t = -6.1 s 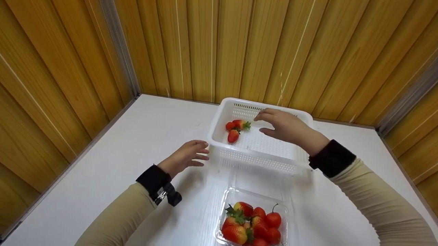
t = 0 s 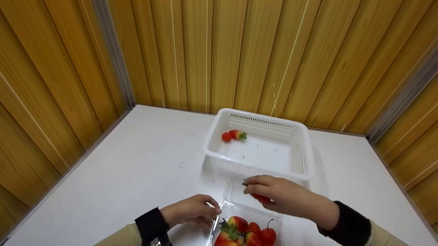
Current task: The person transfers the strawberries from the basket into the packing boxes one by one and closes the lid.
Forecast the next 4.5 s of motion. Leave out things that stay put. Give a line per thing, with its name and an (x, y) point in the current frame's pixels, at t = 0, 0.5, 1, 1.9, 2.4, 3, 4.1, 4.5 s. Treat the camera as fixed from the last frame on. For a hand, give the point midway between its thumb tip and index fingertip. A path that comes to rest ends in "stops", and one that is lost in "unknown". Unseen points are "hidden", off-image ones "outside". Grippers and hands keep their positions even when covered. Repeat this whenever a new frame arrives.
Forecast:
elongated red strawberry: (260, 197) outside outside outside outside outside (250, 237) (250, 237)
left hand: (224, 214) (223, 221) (223, 220) (225, 219) (228, 219) (229, 219) (209, 176) (207, 156)
right hand: (256, 200) outside outside outside outside outside (255, 185) (260, 142)

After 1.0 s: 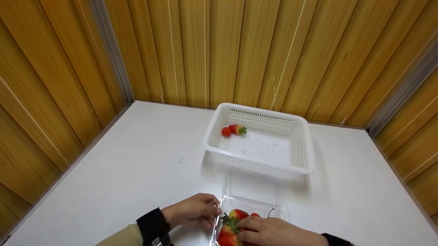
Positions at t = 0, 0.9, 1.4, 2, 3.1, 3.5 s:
elongated red strawberry: (249, 241) (251, 240) (253, 240) (254, 240) (251, 231) (251, 231)
left hand: (223, 214) (226, 213) (228, 213) (229, 213) (210, 171) (207, 151)
right hand: outside outside (245, 245) (245, 243) (256, 179) (260, 137)

